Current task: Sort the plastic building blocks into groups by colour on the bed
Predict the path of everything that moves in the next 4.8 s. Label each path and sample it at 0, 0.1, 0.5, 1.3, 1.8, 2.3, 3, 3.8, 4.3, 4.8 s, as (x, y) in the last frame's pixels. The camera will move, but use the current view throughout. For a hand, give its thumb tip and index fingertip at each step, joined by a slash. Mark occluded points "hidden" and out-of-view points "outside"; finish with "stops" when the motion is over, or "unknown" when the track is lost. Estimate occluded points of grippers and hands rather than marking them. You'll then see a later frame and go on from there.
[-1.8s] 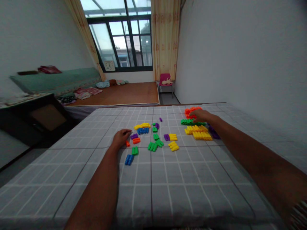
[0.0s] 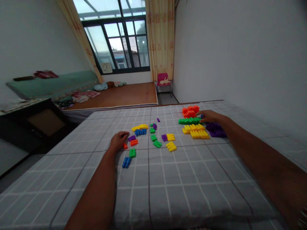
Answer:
yellow block: (144, 127) (144, 127) (144, 127) (144, 127) (143, 128) (157, 145) (148, 155) (182, 138) (183, 137) (184, 136)
left hand: (127, 136)/(129, 134) (127, 136)/(129, 134) (127, 136)/(130, 134) (127, 136)/(129, 134) (127, 136)/(130, 134) (127, 136)/(130, 134) (127, 136)/(130, 134) (128, 136)/(130, 134) (134, 133)/(137, 129) (137, 136)/(141, 133)
right hand: (200, 121)/(195, 116) (193, 120)/(188, 116) (153, 132)/(150, 134) (160, 136)/(155, 132) (145, 129)/(142, 126) (163, 144)/(154, 144) (151, 157)/(148, 155) (184, 139)/(182, 136) (169, 141)/(167, 140) (143, 135)/(143, 132)

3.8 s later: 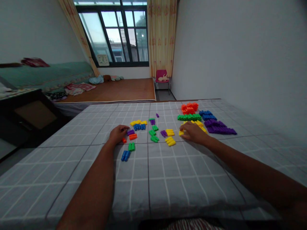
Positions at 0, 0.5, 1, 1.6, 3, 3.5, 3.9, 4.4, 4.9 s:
blue multi-prong block: (138, 127) (138, 127) (141, 127) (144, 125) (202, 112) hidden hidden hidden hidden
yellow block: (138, 122) (138, 122) (138, 122) (138, 122) (138, 122) (144, 126) (163, 125) (195, 127) hidden
yellow block: (133, 123) (137, 123) hidden hidden (137, 126) (139, 124) (142, 122) stops
left hand: (126, 130)/(129, 128) (133, 127)/(137, 123) (136, 130)/(140, 127) (144, 129)/(143, 123) (135, 128)/(136, 122) (142, 131)/(142, 124) (145, 130)/(146, 124) (138, 128)/(139, 126) (140, 126)/(143, 122)
right hand: (183, 134)/(182, 131) (169, 136)/(167, 135) (142, 129)/(142, 127) (144, 127)/(141, 125) (198, 105)/(195, 105) (149, 128)/(144, 123) (165, 128)/(162, 123) (196, 129)/(194, 125) (170, 148)/(165, 149)

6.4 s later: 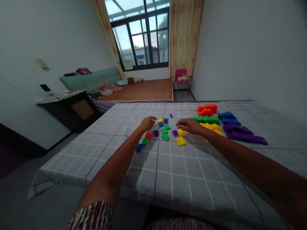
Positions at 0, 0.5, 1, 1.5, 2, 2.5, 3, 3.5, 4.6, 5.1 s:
yellow block: (160, 120) (160, 121) (159, 124) (168, 120) (188, 122) (201, 123) (201, 123) (203, 123) hidden hidden
yellow two-prong block: (182, 133) (182, 132) (182, 140) (180, 140) (215, 117) (212, 123) (212, 124) (217, 126) hidden hidden
yellow three-prong block: (181, 141) (181, 141) (179, 146) (174, 148) stops
purple two-prong block: (175, 134) (175, 134) (172, 143) (167, 144) stops
small orange block: hidden hidden hidden (140, 134) (140, 134) (140, 134) (140, 134) (140, 134) (140, 134) (146, 133)
left hand: (154, 122)/(157, 120) (158, 123)/(162, 120) (161, 127)/(161, 121) (169, 124)/(169, 118) (186, 126)/(189, 119) (201, 125)/(204, 120) (201, 127)/(203, 120) (198, 126)/(200, 119) (182, 125)/(182, 123) (143, 133)/(144, 130)
right hand: (178, 127)/(176, 128) (187, 136)/(177, 132) (185, 145)/(175, 143) (181, 144)/(176, 139) (213, 121)/(208, 115) (214, 127)/(209, 122) (215, 127)/(210, 122) (218, 131)/(213, 124) (204, 133)/(200, 126) (181, 142)/(175, 140)

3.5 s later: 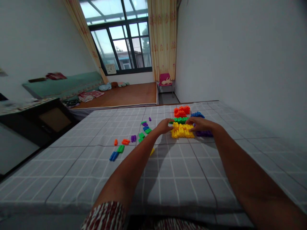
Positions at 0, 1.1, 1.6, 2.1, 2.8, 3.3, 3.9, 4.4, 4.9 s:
green two-prong block: (141, 135) (141, 135) (141, 135) (143, 138) (179, 113) (176, 120) hidden hidden hidden
green two-prong block: (141, 140) (141, 140) (141, 140) (141, 140) (141, 140) (141, 140) (141, 143) (143, 136) (147, 135)
orange two-prong block: (126, 142) (126, 142) (126, 142) (131, 143) (131, 142) (131, 142) (131, 142) (134, 142) (144, 140)
small orange block: (116, 142) (116, 142) (123, 140) (130, 138) hidden hidden hidden (132, 141) (138, 140)
left hand: (172, 128)/(174, 121) (156, 129)/(157, 127) (119, 141)/(121, 137) (129, 141)/(134, 135) (127, 136)/(130, 132) (131, 135)/(134, 132) (133, 136)/(135, 134) (133, 146)/(136, 141) (136, 144)/(142, 138)
right hand: (189, 131)/(185, 125) (177, 135)/(173, 128) (155, 146)/(150, 145) (147, 138)/(140, 138) (180, 117)/(177, 113) (177, 121)/(174, 117) (146, 141)/(138, 142) (144, 139)/(144, 135) (149, 138)/(144, 137)

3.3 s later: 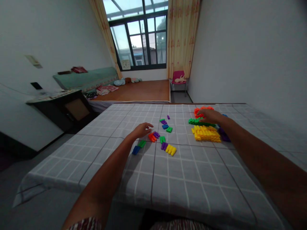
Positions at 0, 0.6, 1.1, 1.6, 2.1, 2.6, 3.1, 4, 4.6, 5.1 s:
green two-prong block: (163, 139) (162, 139) (163, 133) (166, 132) stops
green two-prong block: (169, 130) (169, 130) (169, 130) (169, 130) (169, 130) (169, 130) (169, 130) (169, 128) (189, 107) (209, 109)
orange two-prong block: (152, 137) (152, 137) (155, 137) (165, 137) (165, 136) (202, 107) (190, 114) hidden hidden hidden
small orange block: hidden hidden (151, 136) (158, 136) stops
purple two-prong block: (156, 135) (153, 131) (151, 129) stops
left hand: (151, 130)/(153, 127) (152, 131)/(154, 129) (153, 142)/(156, 137) (156, 140)/(162, 134) (158, 139)/(160, 137) (158, 138)/(160, 137) (158, 139)/(161, 138) (146, 130)/(148, 128) stops
right hand: (199, 120)/(196, 116) (167, 138)/(158, 138) (164, 135)/(164, 131) (169, 135)/(163, 134) (166, 140)/(162, 137) (199, 110)/(197, 106) (194, 118)/(190, 116) (172, 129)/(169, 127) (192, 109)/(188, 105) (209, 112)/(208, 108)

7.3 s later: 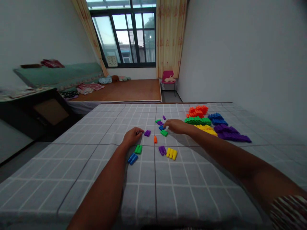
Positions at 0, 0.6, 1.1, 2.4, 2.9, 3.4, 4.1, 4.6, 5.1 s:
blue two-prong block: (162, 128) (164, 128) (219, 114) hidden hidden hidden hidden hidden hidden
purple two-prong block: (160, 123) (160, 123) (160, 123) (160, 123) (161, 121) (228, 112) hidden hidden hidden
right hand: (169, 128)/(164, 128) (164, 132)/(160, 128) (217, 116)/(217, 114) (166, 122)/(162, 121) (161, 124)/(160, 121) (223, 115)/(222, 114) (215, 118)/(214, 119) (166, 118)/(163, 117) (148, 137)/(148, 132)

